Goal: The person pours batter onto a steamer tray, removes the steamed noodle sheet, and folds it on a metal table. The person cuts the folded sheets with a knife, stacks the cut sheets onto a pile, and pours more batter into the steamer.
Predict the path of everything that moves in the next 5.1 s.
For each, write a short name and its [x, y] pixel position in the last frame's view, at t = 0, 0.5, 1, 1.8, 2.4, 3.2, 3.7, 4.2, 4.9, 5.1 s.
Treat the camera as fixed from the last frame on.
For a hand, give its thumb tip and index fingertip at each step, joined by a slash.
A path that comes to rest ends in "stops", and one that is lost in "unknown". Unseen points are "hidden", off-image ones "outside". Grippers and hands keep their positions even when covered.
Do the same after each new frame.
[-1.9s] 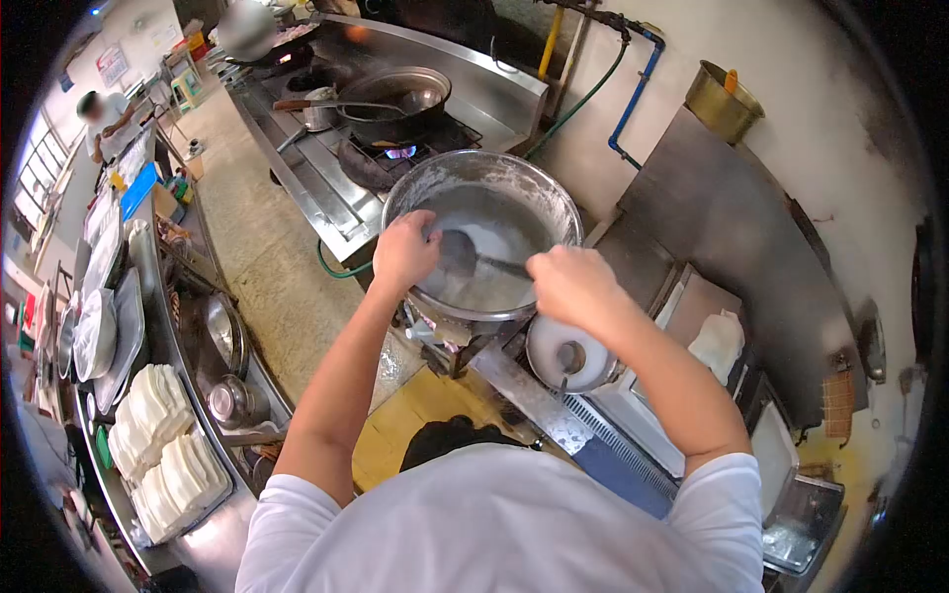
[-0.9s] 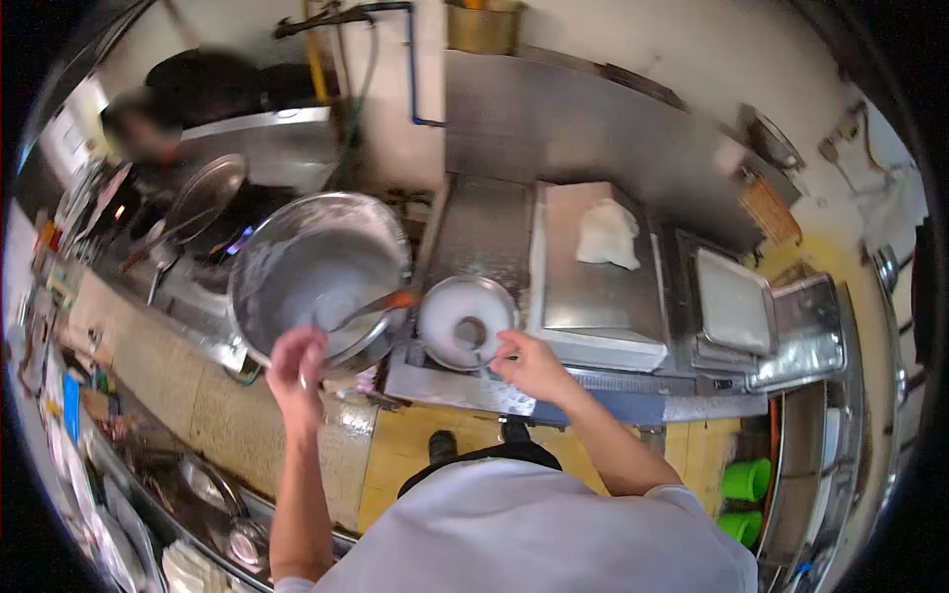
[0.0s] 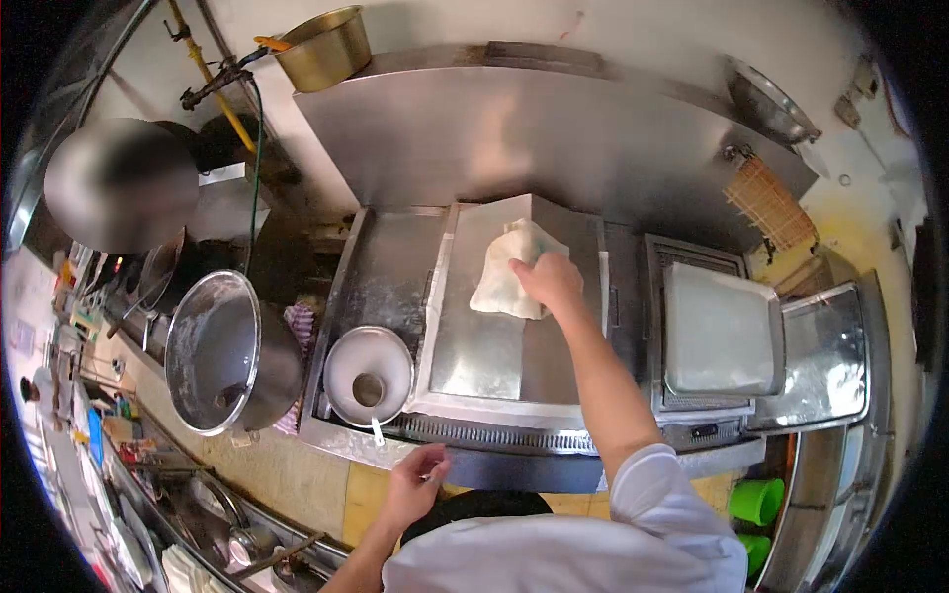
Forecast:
peaked steel steamer lid: [512, 304] [508, 300] [484, 269] outside outside outside stops
small white towel with blue patch: [513, 273] [515, 266] [496, 246] outside outside outside stops
left hand: [447, 466]/[443, 452] [410, 481]/[404, 467] [369, 510]/[362, 494] outside outside outside outside outside [517, 566]/[507, 551] [556, 526]/[546, 507]
right hand: [519, 272]/[540, 268] [521, 266]/[534, 263] [491, 286]/[518, 280] unknown

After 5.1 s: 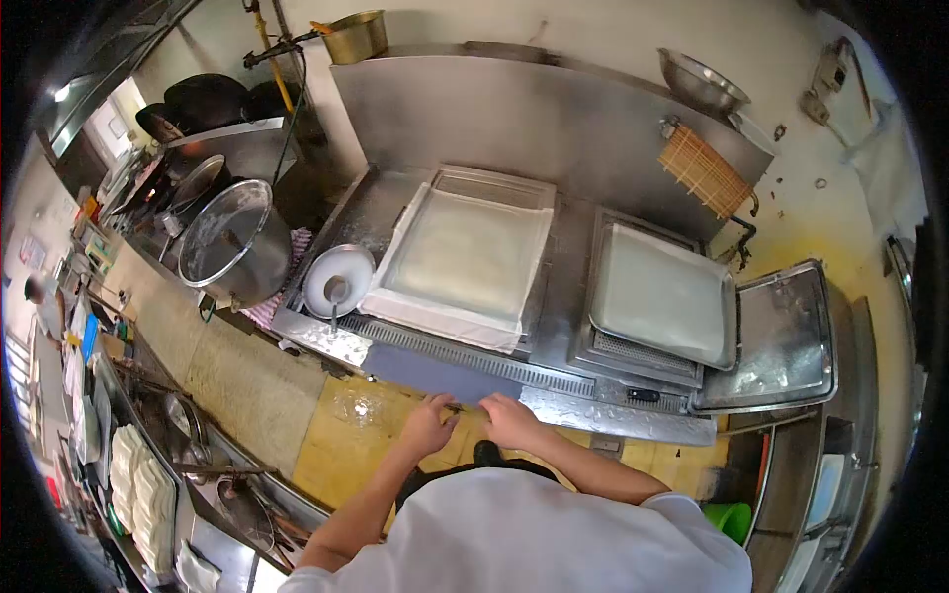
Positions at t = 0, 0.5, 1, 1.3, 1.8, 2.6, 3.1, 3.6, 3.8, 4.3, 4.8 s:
large white steaming cloth: [463, 264] [463, 264] [463, 264] [463, 264] [469, 257] [380, 306] [209, 540] outside outside outside outside
steamed rice noodle sheet: [467, 255] [467, 255] [467, 255] [467, 255] [468, 250] [375, 310] [199, 574] hidden hidden outside outside
left hand: [455, 417]/[450, 397] [467, 380]/[462, 363] [397, 219]/[394, 217] [407, 194]/[403, 192] [420, 181]/[419, 180] [219, 349]/[222, 353] unknown
right hand: [486, 422]/[486, 406] [576, 342]/[588, 323] [572, 238]/[576, 243] [552, 207]/[559, 208] [556, 206]/[558, 206] [477, 194]/[480, 195] [94, 439]/[93, 441] unknown

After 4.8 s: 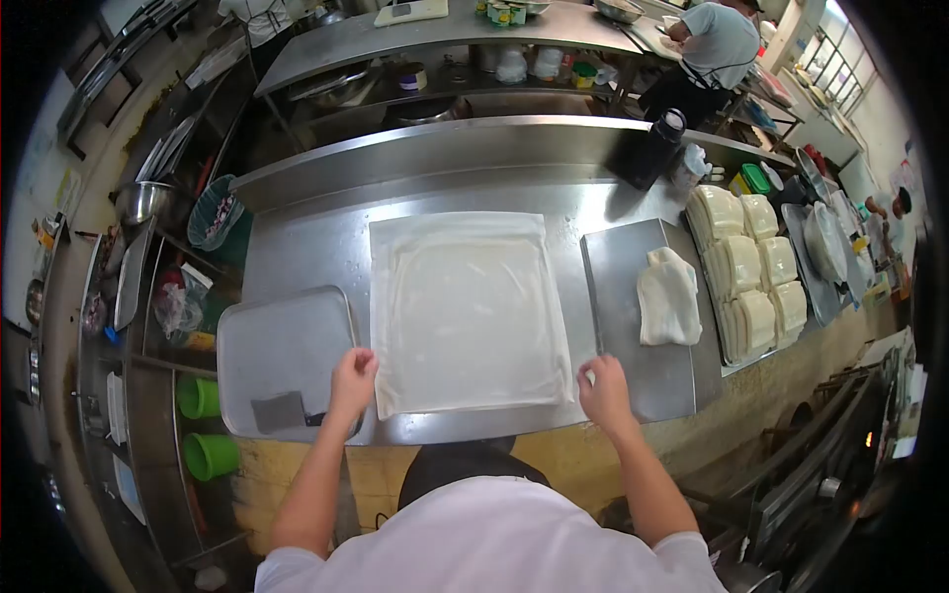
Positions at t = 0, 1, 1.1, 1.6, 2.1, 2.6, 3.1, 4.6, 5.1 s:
large white steaming cloth: [469, 314] [468, 314] [467, 310] [468, 317] [470, 320] [465, 329] [470, 336] [463, 331] [472, 332]
steamed rice noodle sheet: [469, 322] [459, 306] [457, 303] [457, 303] [457, 303] [459, 323] [461, 325] [464, 316] [464, 316]
left hand: [375, 362]/[370, 357] [371, 225]/[366, 228] [369, 224]/[361, 221] [461, 271]/[450, 244] [378, 236]/[373, 225] [363, 312]/[367, 301] [387, 281]/[375, 262] [392, 259]/[389, 257] [395, 316]/[404, 308]
right hand: [583, 375]/[586, 371] [545, 207]/[546, 204] [541, 213]/[545, 206] [454, 250]/[468, 238] [525, 217]/[522, 204] [550, 284]/[550, 276] [495, 234]/[509, 212] [469, 272]/[479, 234] [512, 302]/[516, 280]

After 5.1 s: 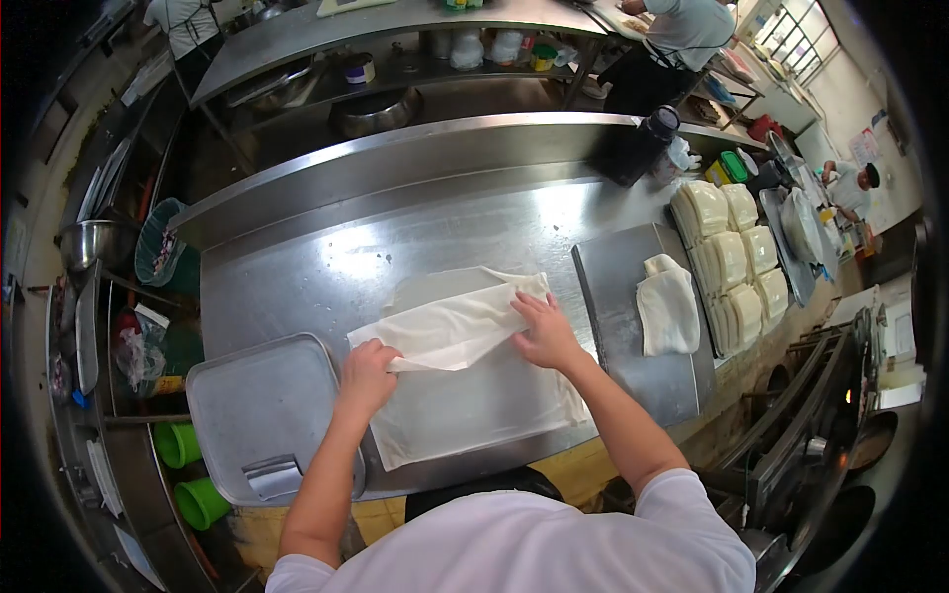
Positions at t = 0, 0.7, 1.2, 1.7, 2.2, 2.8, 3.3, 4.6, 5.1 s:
large white steaming cloth: [467, 363] [467, 371] [466, 370] [469, 374] [485, 412] [479, 424] [479, 424] hidden hidden
left hand: [388, 369]/[397, 358] [381, 339]/[391, 326] [374, 321]/[377, 299] [383, 413]/[390, 399] [511, 500]/[506, 479] [523, 584]/[534, 572] outside outside outside
right hand: [515, 336]/[516, 309] [511, 327]/[510, 313] [520, 326]/[520, 318] [566, 370]/[563, 366] [570, 481]/[568, 462] [529, 588]/[538, 576] outside outside outside

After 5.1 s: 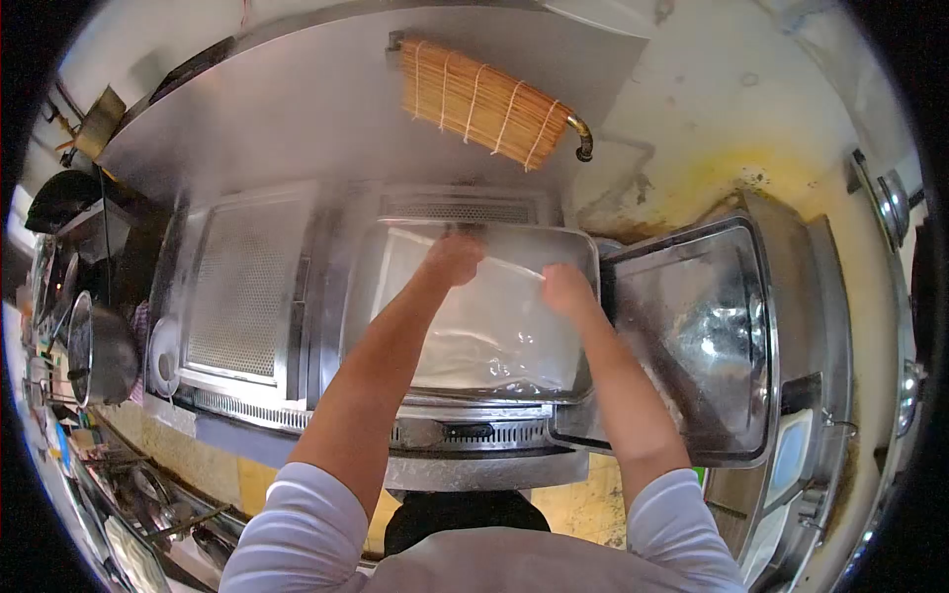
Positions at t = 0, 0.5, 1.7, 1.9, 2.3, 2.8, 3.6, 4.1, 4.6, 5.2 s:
large white steaming cloth: [477, 311] [480, 337] hidden hidden hidden [199, 388] [230, 326] [233, 305] [219, 302] [213, 311]
left hand: [468, 263]/[469, 260] [390, 275]/[388, 268] unknown
right hand: [547, 279]/[548, 281] [615, 303]/[612, 298] unknown

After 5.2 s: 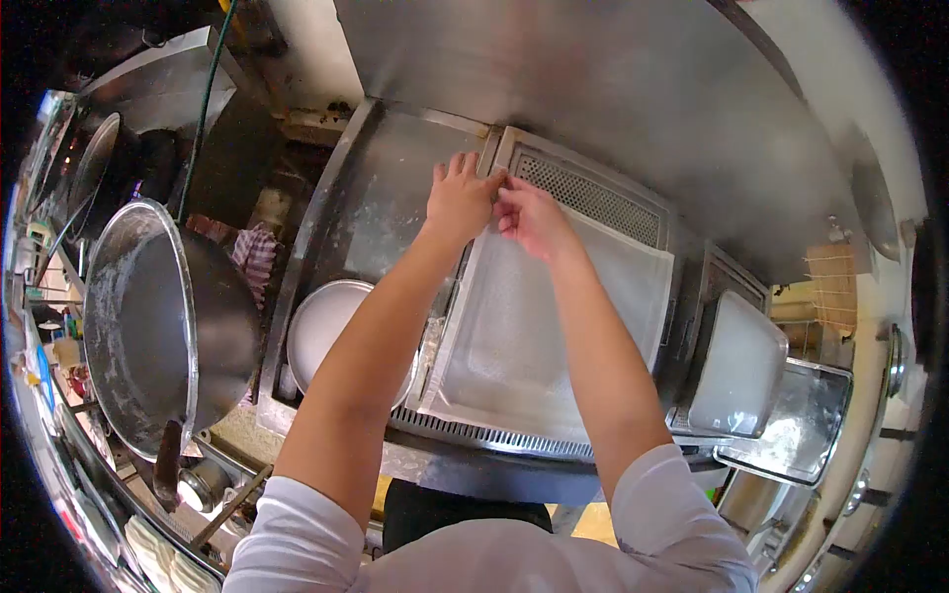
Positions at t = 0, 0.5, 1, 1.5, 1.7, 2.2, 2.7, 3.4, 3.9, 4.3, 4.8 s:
metal ladle with wooden handle: [169, 448] [169, 448] [169, 448] [169, 448] [169, 448] [169, 448] [169, 448] [169, 448] [169, 448] [126, 415] [160, 406]
left hand: [488, 198]/[501, 169] [485, 223]/[497, 193] [467, 412]/[473, 388] [504, 474]/[504, 454] [495, 487]/[492, 469] [452, 489]/[452, 470] [428, 522]/[421, 504] [470, 559]/[464, 543] [251, 547]/[235, 529] [147, 491]/[130, 472] [148, 470]/[138, 457]
right hand: [502, 190]/[495, 185] [466, 401]/[468, 380] [622, 433]/[620, 425] [667, 258]/[680, 241] [661, 285]/[678, 256] [612, 415]/[627, 388] [500, 394]/[502, 389] [500, 554]/[494, 539] [242, 544]/[175, 541] [100, 467]/[88, 453] [156, 493]/[160, 485]

